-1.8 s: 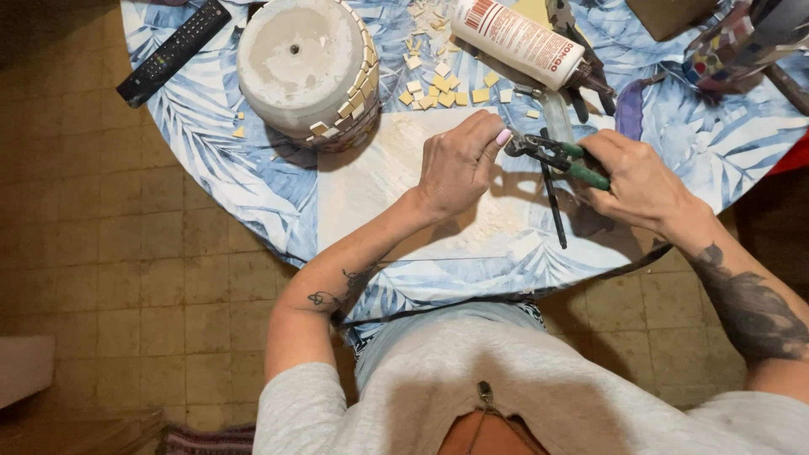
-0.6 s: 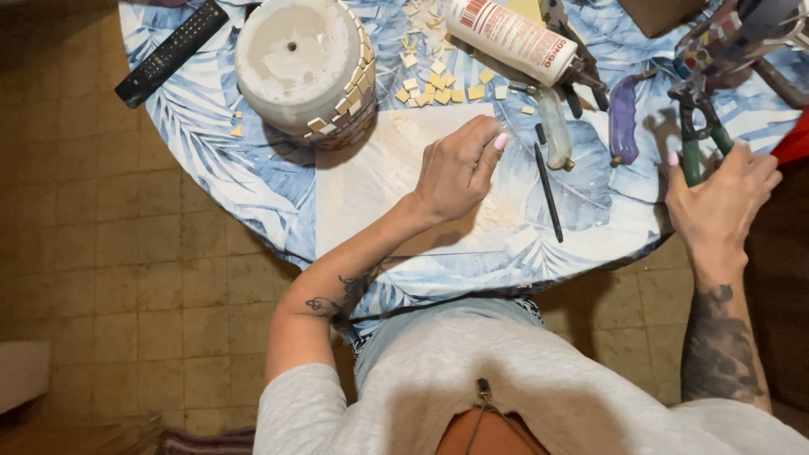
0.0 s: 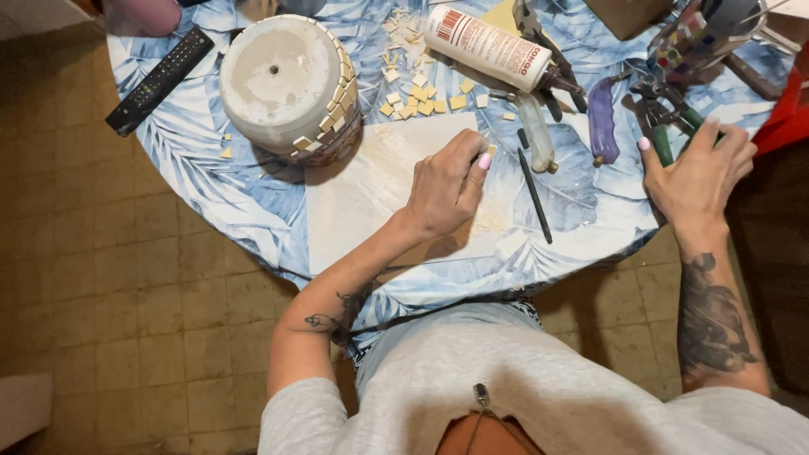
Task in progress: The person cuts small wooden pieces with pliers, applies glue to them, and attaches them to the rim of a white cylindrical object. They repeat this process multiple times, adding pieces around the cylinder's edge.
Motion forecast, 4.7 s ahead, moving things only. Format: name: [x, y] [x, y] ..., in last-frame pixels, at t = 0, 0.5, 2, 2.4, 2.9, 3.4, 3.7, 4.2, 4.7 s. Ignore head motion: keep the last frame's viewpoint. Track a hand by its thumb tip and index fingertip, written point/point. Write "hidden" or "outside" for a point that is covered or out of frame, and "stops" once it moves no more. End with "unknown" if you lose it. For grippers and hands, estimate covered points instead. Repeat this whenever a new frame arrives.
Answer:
small yellow square piece: [490, 149] [473, 167] hidden hidden hidden hidden hidden hidden hidden
left hand: [485, 155]/[482, 161] [474, 182]/[471, 175] [436, 240]/[429, 219] [445, 273]/[432, 228] [445, 278]/[433, 227] [447, 279]/[433, 227] stops
right hand: [643, 140]/[706, 126] [490, 156]/[497, 175] [447, 181]/[459, 190] [436, 197]/[447, 197] [456, 211]/[468, 211] [433, 191]/[446, 190] [407, 163]/[417, 163] [440, 190]/[450, 191] [459, 201]/[470, 203]

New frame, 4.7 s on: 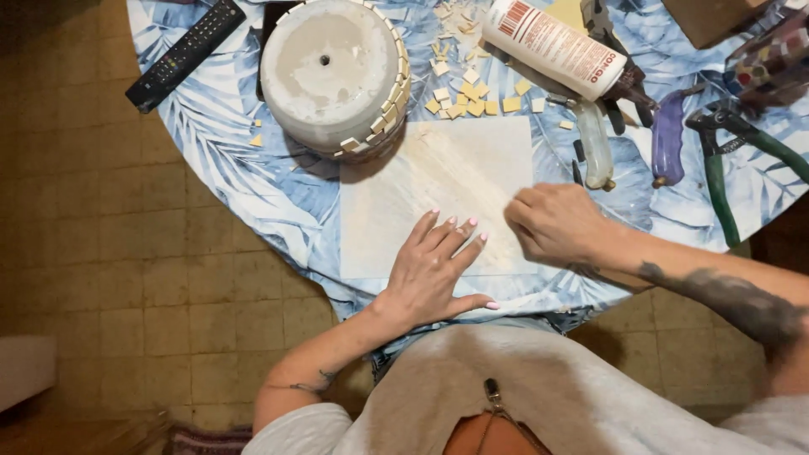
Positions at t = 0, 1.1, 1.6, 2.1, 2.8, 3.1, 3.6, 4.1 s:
left hand: [500, 306]/[487, 238] [496, 300]/[487, 237] [497, 300]/[484, 237] [498, 223]/[492, 183] [499, 211]/[499, 189] [495, 211]/[495, 187] [490, 215]/[489, 199] [492, 238]/[483, 208]
right hand: [510, 215]/[521, 218] [510, 211]/[521, 215] [492, 197]/[503, 199] [500, 199]/[512, 224] [506, 193]/[514, 220] [508, 187]/[514, 212] [502, 191]/[510, 218] [502, 196]/[511, 214]

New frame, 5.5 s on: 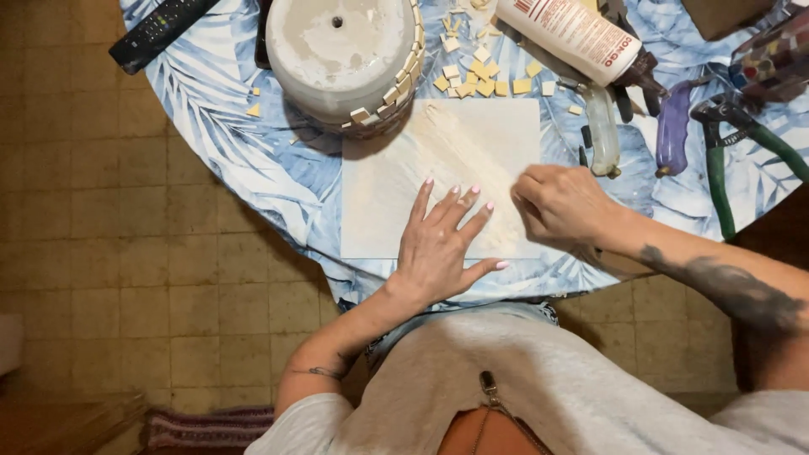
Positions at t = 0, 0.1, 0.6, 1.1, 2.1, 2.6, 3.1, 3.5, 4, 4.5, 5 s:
small yellow square piece: hidden hidden hidden hidden hidden [529, 194] [526, 195] [526, 194] [520, 194] [514, 195] [509, 196]
left hand: [510, 265]/[493, 208] [509, 265]/[493, 208] [510, 266]/[493, 209] [511, 268]/[494, 209] [524, 208]/[528, 168] [522, 209]/[532, 185] [518, 205]/[527, 181] [522, 206]/[525, 181] [517, 234]/[509, 198] [505, 247]/[500, 210] [520, 212]/[517, 179]
right hand: [517, 194]/[528, 196] [485, 166]/[496, 166] [510, 185]/[520, 185] [518, 191]/[527, 195] [543, 180]/[553, 199] [535, 182]/[545, 204] [530, 181]/[543, 207] [536, 181]/[547, 214] [532, 197]/[540, 205] [466, 137]/[475, 137] [516, 191]/[517, 214]

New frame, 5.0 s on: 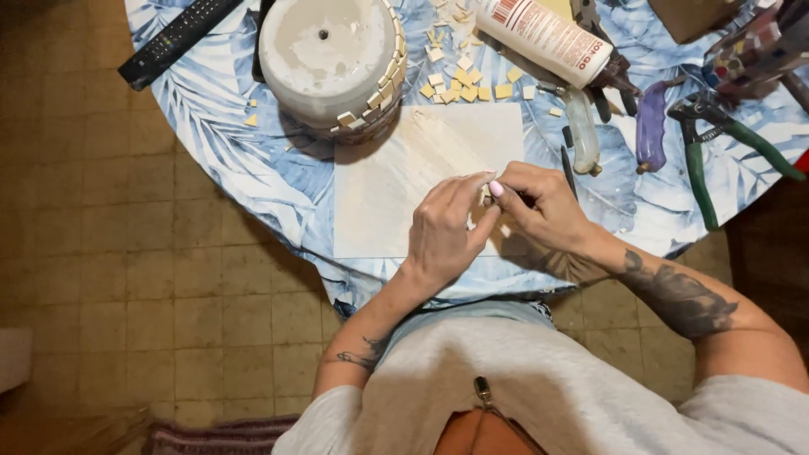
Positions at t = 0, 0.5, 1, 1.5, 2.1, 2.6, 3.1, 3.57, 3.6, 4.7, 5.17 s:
left hand: [498, 206]/[492, 174] [493, 195]/[500, 174] [492, 231]/[482, 193] [498, 248]/[479, 200] [500, 253]/[480, 201] [501, 256]/[480, 201] [498, 218]/[489, 176] [490, 199]/[491, 171] [490, 198]/[491, 171] [494, 209]/[505, 171] [491, 203]/[498, 184]
right hand: [493, 186]/[496, 209] [498, 182]/[510, 212] [505, 187]/[515, 193] [440, 127]/[455, 133] [444, 132]/[456, 134] [433, 123]/[446, 128] [510, 187]/[519, 205] [501, 176]/[513, 209] [502, 175]/[514, 209] [498, 191]/[507, 226] [502, 184]/[504, 220]

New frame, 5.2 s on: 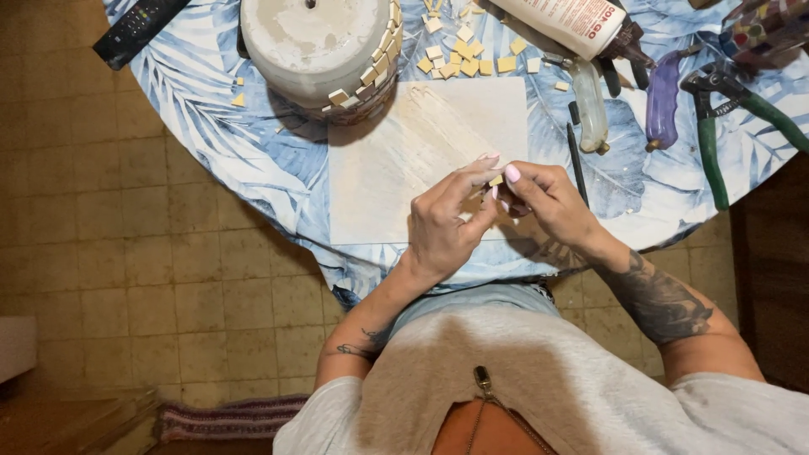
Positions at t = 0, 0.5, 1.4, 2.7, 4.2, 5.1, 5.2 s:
white glue bottle with red lettering: [561, 13] [561, 13] [561, 13] [561, 13] [616, 15] [662, 99] [656, 99]
left hand: [492, 187]/[500, 168] [491, 213]/[484, 176] [492, 237]/[476, 188] [498, 186]/[503, 161] [491, 181]/[485, 170] stops
right hand: [504, 168]/[505, 204] [498, 172]/[509, 187] [477, 159]/[489, 159] [511, 174]/[517, 196] [592, 6]/outside [683, 131]/[700, 74] [737, 99]/[621, 118]

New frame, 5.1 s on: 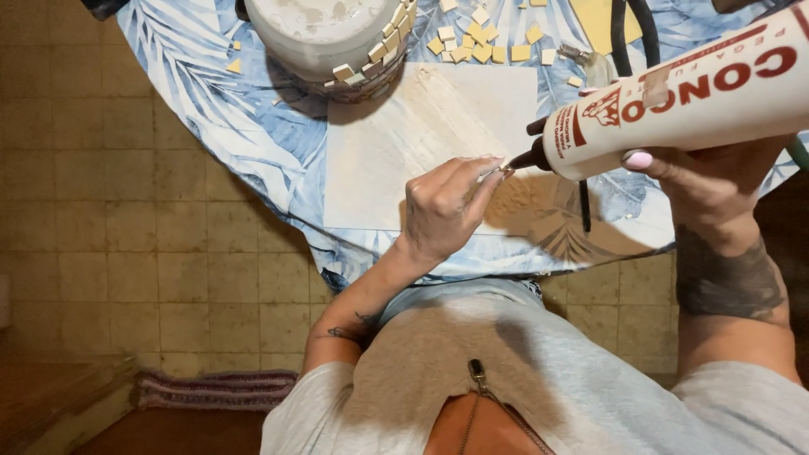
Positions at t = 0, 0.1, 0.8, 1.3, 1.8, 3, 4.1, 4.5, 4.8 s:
small yellow square piece: [504, 168] [501, 168] [506, 167] [508, 166] [507, 169] [508, 172] [503, 171] [469, 150] [454, 114]
white glue bottle with red lettering: [683, 99] [680, 98] [686, 97] [683, 95] [685, 98] [680, 105] [591, 5] outside outside
left hand: [500, 172]/[498, 160] [501, 174]/[496, 163] [505, 175]/[499, 164] [505, 175]/[501, 164] [505, 177]/[501, 166] [504, 179]/[503, 167] [506, 177]/[500, 168] [464, 157]/[470, 154] [439, 126]/[466, 119]
right hand: [700, 134]/[723, 77] [761, 106]/[640, 115] [687, 133]/[703, 109] [694, 116]/[691, 112] [668, 124]/[721, 97] [676, 115]/[676, 128] unknown

